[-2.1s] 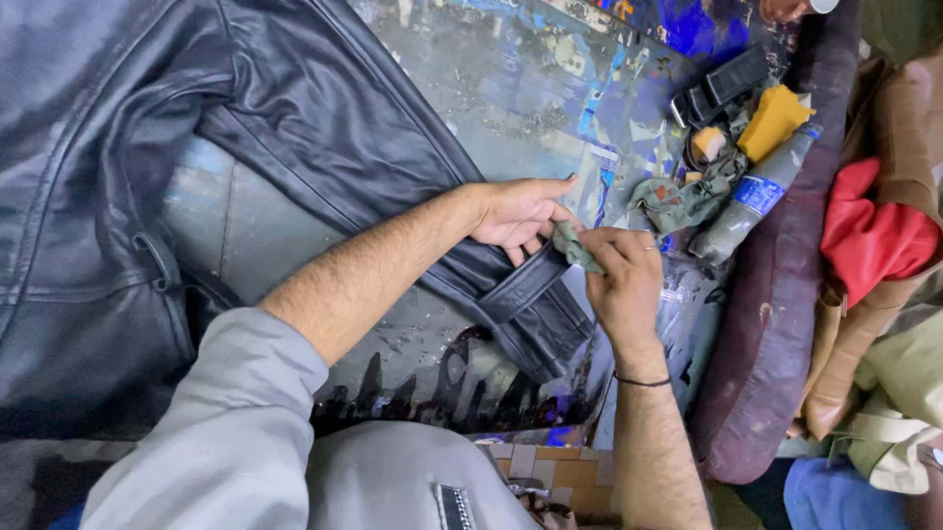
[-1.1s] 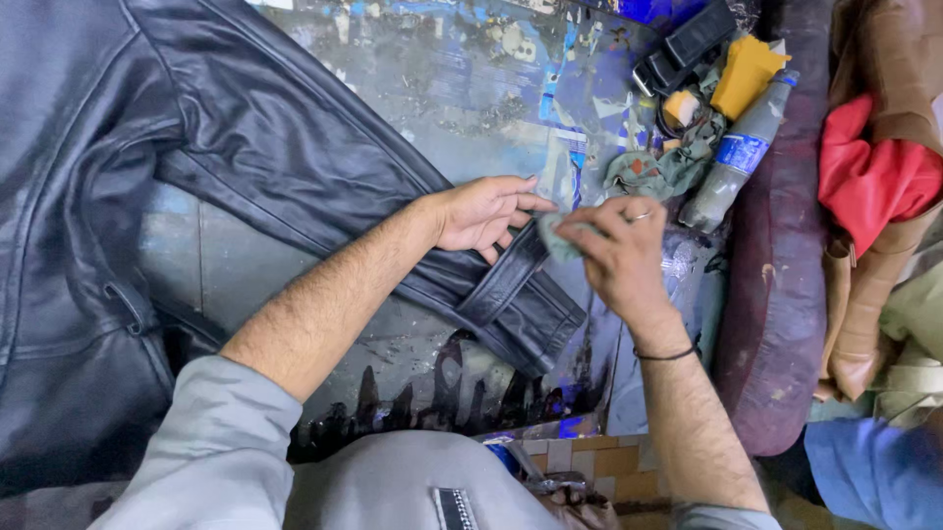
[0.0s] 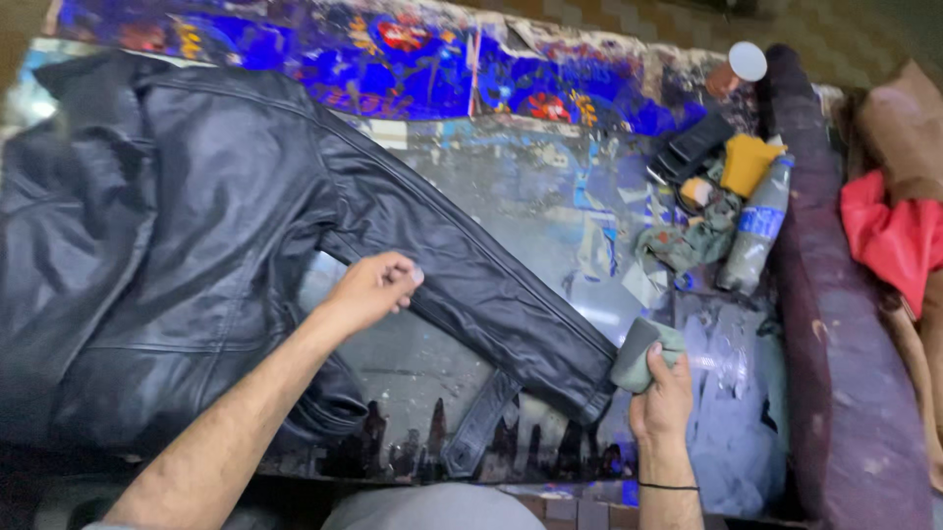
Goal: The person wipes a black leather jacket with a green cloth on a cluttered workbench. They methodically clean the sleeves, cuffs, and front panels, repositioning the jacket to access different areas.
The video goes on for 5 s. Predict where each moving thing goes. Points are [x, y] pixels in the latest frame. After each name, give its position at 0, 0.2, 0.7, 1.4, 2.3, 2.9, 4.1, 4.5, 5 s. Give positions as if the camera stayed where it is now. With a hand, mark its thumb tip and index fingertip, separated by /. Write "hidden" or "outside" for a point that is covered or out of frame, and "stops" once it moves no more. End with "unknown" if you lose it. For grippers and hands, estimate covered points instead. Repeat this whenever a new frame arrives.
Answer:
black leather jacket: [221, 250] [193, 269] [121, 241] [130, 182] [260, 54] [162, 267] [251, 272] [210, 260] [222, 278]
folded green wiping cloth: [645, 353] [640, 349] [631, 414] [685, 460] [725, 153] [646, 362] [710, 341] [734, 400] [574, 411]
left hand: [415, 277]/[414, 277] [344, 156]/[336, 172] [298, 79]/[297, 106] [219, 213]/[196, 209] [177, 119]/[159, 89] [149, 467]/[148, 461] [195, 310]/[183, 306] [240, 383]/[237, 335] [293, 438]/[301, 373]
right hand: [656, 346]/[654, 333] [651, 338]/[653, 326] [639, 371]/[641, 359] [682, 436]/[689, 417] [743, 138]/[755, 117] [651, 359]/[655, 344] [714, 344]/[731, 349] [748, 404]/[775, 408] [583, 402]/[577, 385]

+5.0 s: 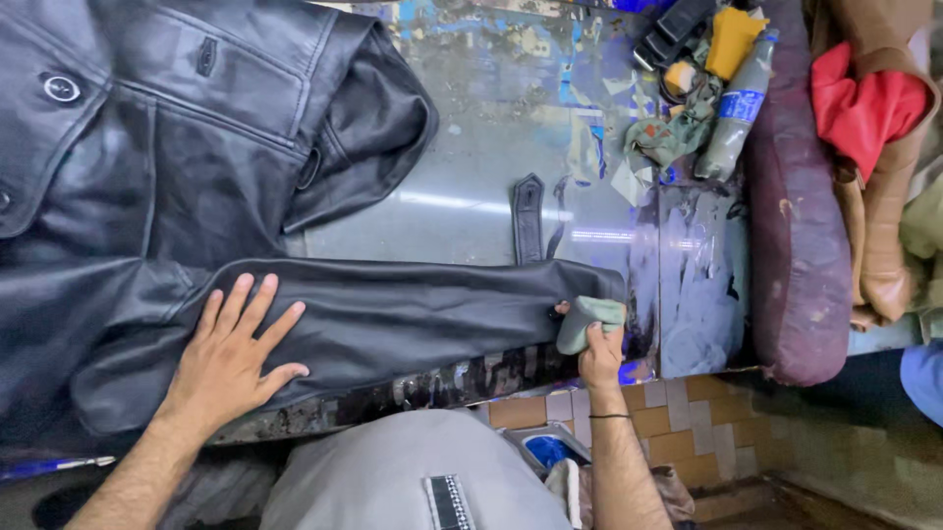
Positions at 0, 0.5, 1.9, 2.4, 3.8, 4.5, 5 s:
black leather jacket: [192, 213] [359, 227] [359, 227] [359, 227] [359, 227] [337, 245] [343, 263]
folded green wiping cloth: [589, 321] [679, 352] [667, 308] [629, 259] [637, 257] [691, 357] [693, 369]
left hand: [305, 366]/[301, 300] [599, 280]/[594, 248] [611, 310]/[609, 264] [609, 320]/[598, 277] [609, 321]/[602, 275] [602, 288]/[592, 269] [582, 374]/[589, 360]
right hand: [600, 313]/[594, 295] [697, 353]/[687, 332] [670, 314]/[675, 295] [647, 272]/[632, 248] [637, 256]/[640, 240] [681, 361]/[687, 348] [688, 369]/[694, 352]

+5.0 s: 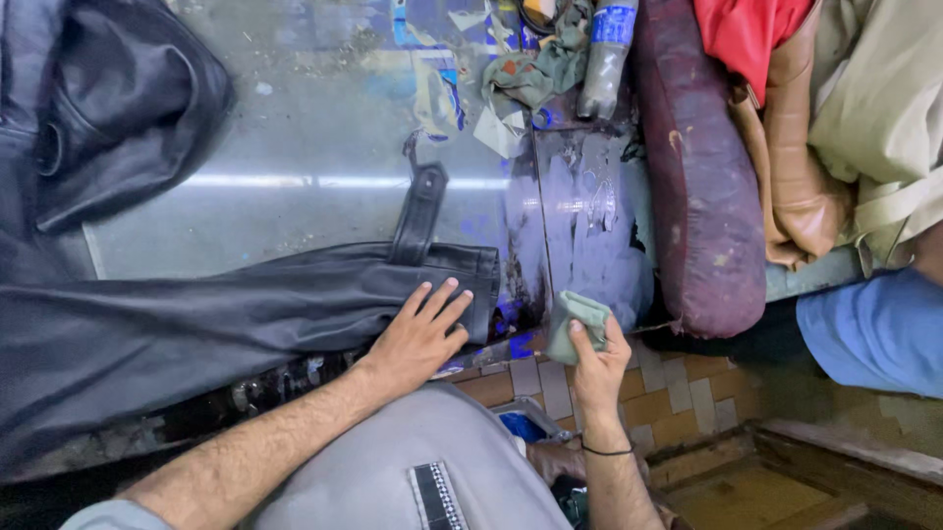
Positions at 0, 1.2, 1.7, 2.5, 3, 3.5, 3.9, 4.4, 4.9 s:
black leather jacket: [52, 265] [52, 295] [52, 295] [52, 295] [52, 295] [168, 271] stops
folded green wiping cloth: [576, 324] [512, 272] [459, 272] [494, 267] [588, 295] [638, 299] [620, 239] [650, 308] [651, 283]
left hand: [452, 349]/[459, 332] [452, 349]/[463, 316] [456, 349]/[461, 322] [456, 351]/[462, 322] [463, 345]/[460, 301] [474, 207]/[467, 198] [440, 218]/[441, 183] [305, 366]/[301, 350] [305, 356]/[301, 342]
right hand: [571, 325]/[576, 306] [514, 279]/[514, 264] [481, 280]/[459, 262] [501, 274]/[495, 253] [583, 299]/[591, 287] [637, 293]/[643, 284] [622, 240]/[632, 234] [653, 294]/[649, 284] [630, 282]/[637, 274]

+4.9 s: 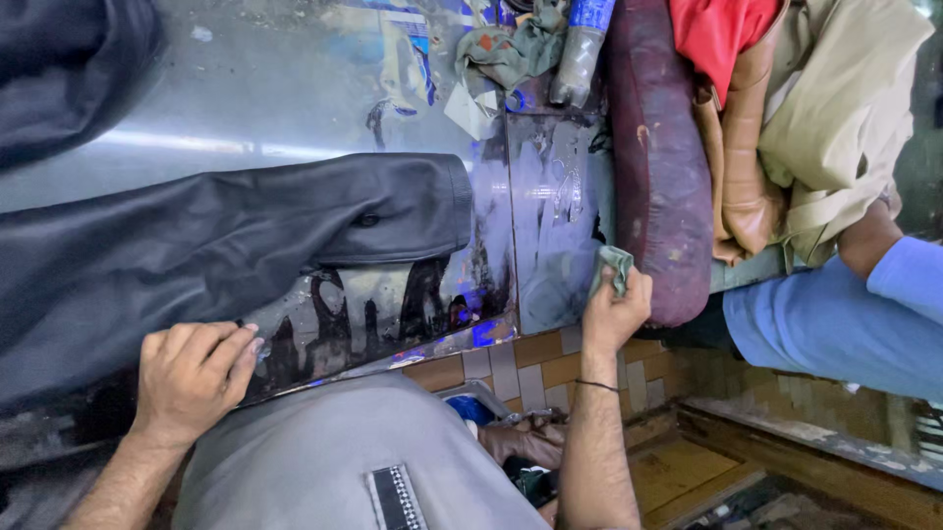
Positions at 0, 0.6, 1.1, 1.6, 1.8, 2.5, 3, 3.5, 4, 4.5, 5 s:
black leather jacket: [96, 250] [96, 250] [96, 250] [96, 250] [96, 250] outside outside outside outside outside outside
folded green wiping cloth: [611, 271] [533, 310] [568, 306] [553, 300] [569, 289] [494, 241] [499, 276] [449, 285] [502, 313] [559, 389] [506, 349]
left hand: [252, 346]/[247, 331] [249, 344]/[246, 330] [253, 347]/[254, 331] [227, 391]/[221, 375] [14, 441]/outside outside outside [75, 402]/[98, 350] [303, 307]/[290, 234] [418, 252]/[432, 207] [406, 195]/[412, 196]
right hand: [591, 269]/[599, 262] [555, 318]/[541, 294] [579, 315]/[572, 298] [568, 309]/[564, 290] [565, 289]/[566, 282] [495, 235]/[501, 214] [501, 270]/[503, 251] [454, 273]/[453, 257] [512, 310]/[512, 293] [560, 390]/[564, 368] [512, 347]/[507, 327]

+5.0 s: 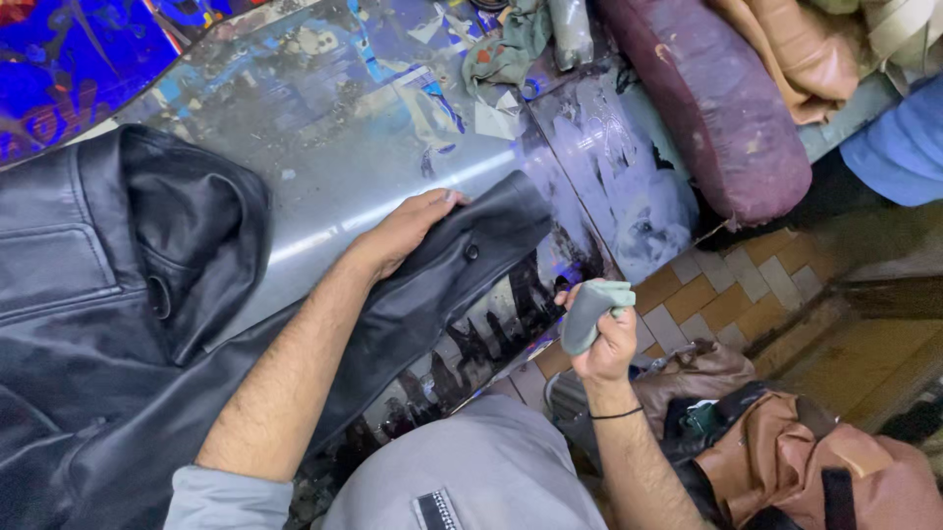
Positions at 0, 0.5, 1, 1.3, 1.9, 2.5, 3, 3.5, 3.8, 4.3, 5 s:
black leather jacket: [125, 346] [109, 351] [61, 366] [18, 412] outside [90, 365] stops
folded green wiping cloth: [594, 312] [537, 251] [516, 206] [524, 185] [560, 200] [490, 282] [484, 216] [530, 266] [521, 221] [564, 251] [526, 216]
left hand: [459, 206]/[466, 202] [447, 188]/[436, 156] [360, 356]/[336, 312] [312, 417]/[265, 348] [449, 316]/[434, 249] [464, 313]/[431, 239] [464, 312]/[430, 234] stops
right hand: [598, 309]/[588, 292] [540, 239]/[532, 223] [519, 200]/[506, 184] [532, 174]/[516, 164] [579, 185]/[564, 175] [502, 276]/[510, 260] [491, 220]/[494, 202] [521, 273]/[528, 256] [513, 226]/[518, 211] [553, 249]/[571, 233] [504, 215]/[524, 219]

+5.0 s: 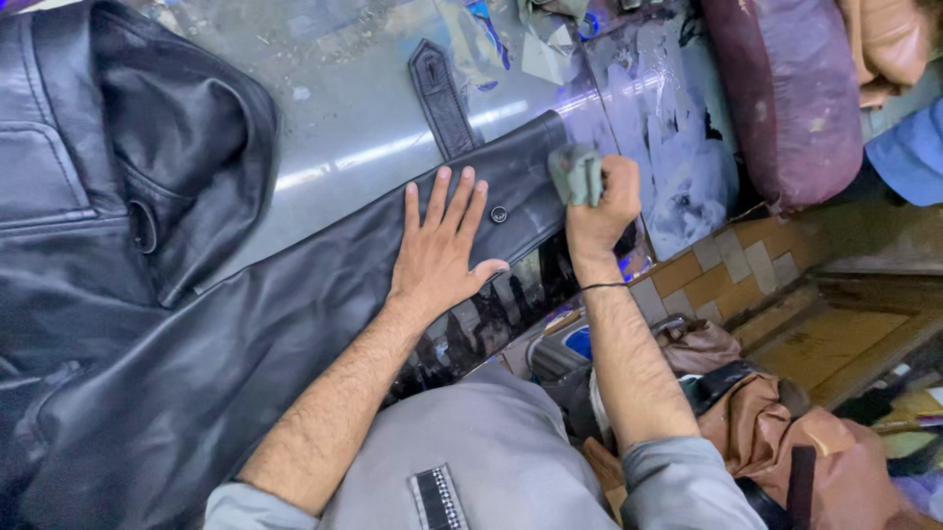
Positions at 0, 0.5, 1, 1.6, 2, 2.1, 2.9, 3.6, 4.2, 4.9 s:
folded green wiping cloth: [576, 174] [591, 181] [700, 234] [666, 252] [670, 263] [759, 195] [690, 210] [608, 85] [556, 79] [564, 48]
left hand: [504, 268]/[478, 185] [503, 269]/[472, 183] [489, 269]/[462, 185] [487, 273]/[458, 189] [484, 276]/[458, 193] [481, 276]/[455, 194] [477, 281]/[453, 201] [476, 289]/[455, 209] [480, 292]/[459, 211] [484, 292]/[464, 211]
right hand: [550, 173]/[574, 178] [589, 173]/[610, 172] [697, 231]/[702, 212] [680, 245]/[666, 229] [688, 256]/[678, 242] [753, 201]/[749, 190] [687, 209]/[690, 193] [598, 110]/[600, 103] [577, 89]/[564, 68] [573, 68]/[555, 53]

